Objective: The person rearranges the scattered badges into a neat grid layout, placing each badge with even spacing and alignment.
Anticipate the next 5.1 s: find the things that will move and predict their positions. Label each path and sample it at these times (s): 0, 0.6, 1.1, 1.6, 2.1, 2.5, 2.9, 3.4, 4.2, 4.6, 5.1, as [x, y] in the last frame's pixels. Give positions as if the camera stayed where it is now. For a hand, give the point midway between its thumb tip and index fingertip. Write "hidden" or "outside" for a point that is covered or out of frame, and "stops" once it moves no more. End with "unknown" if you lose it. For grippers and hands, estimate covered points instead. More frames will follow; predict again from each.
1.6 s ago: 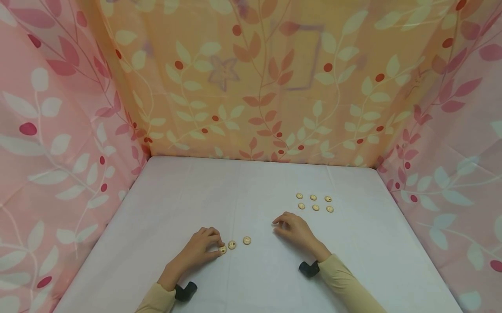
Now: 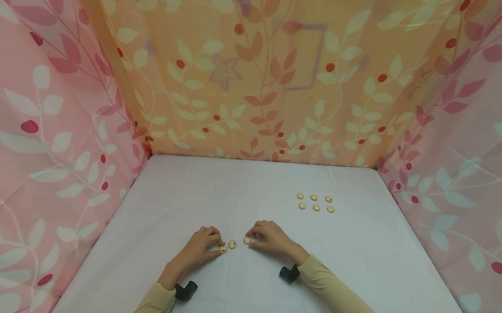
round yellow badge: [247, 240] [247, 241] [248, 241] [251, 239] [258, 236] [265, 235] [272, 233] [281, 231] [297, 225] [302, 223] [304, 221]
right hand: [246, 244] [245, 243] [246, 243] [250, 241] [256, 239] [264, 237] [271, 235] [280, 233] [296, 227] [302, 225] [305, 223]

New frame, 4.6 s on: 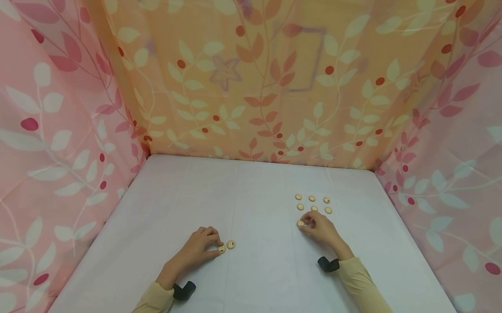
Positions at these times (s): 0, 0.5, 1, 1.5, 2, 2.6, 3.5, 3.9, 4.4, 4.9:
right hand: [300, 225] [303, 223] [303, 223] [303, 222] [302, 222] [295, 224] [273, 231] [265, 234] [255, 236] [243, 240]

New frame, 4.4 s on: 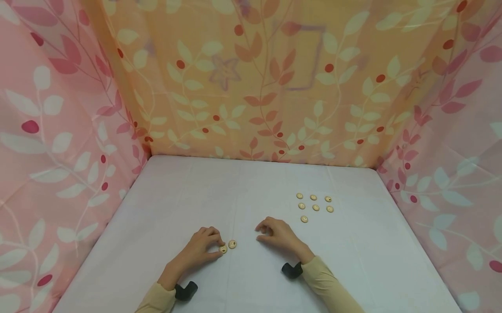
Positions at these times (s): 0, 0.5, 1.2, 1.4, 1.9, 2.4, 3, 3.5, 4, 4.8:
round yellow badge with dark mark: [232, 244] [232, 244] [232, 244] [232, 244] [232, 244] [232, 244] [231, 245] [232, 244] [238, 242] [251, 238]
right hand: [256, 236] [244, 240] [235, 244] [234, 245] [232, 246] [232, 247] [230, 248] [232, 247] [237, 244] [250, 239]

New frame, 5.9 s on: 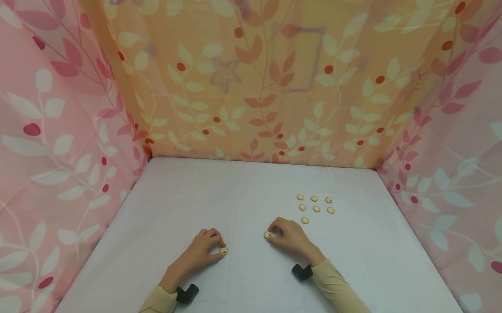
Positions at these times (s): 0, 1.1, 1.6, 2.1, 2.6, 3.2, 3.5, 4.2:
round yellow badge with dark mark: [267, 235] [285, 234] [295, 233] [305, 232] [318, 230] [330, 227] [333, 225] [335, 223]
right hand: [267, 237] [285, 236] [295, 236] [306, 235] [319, 232] [331, 229] [335, 227] [337, 225]

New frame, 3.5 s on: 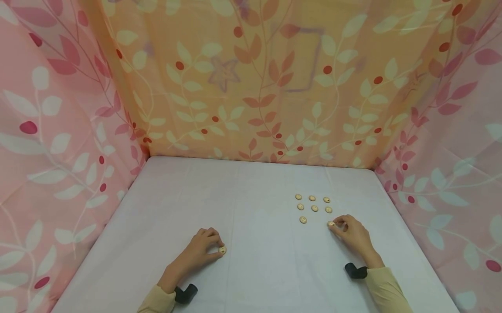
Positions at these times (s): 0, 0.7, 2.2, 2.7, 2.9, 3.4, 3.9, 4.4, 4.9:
round yellow badge with dark mark: [223, 250] [222, 250] [245, 238] [256, 237] [260, 236] [272, 232] [285, 229] [297, 226] [308, 222]
left hand: [221, 254] [221, 254] [244, 241] [255, 240] [260, 239] [272, 235] [285, 231] [296, 228] [308, 225]

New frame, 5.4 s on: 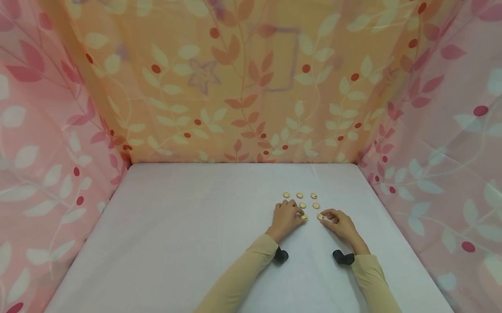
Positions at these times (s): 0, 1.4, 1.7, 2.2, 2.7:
left hand: [304, 219] [306, 218] [300, 215] [287, 208] [273, 200]
right hand: [322, 219] [322, 216] [323, 213] [317, 203] [308, 194]

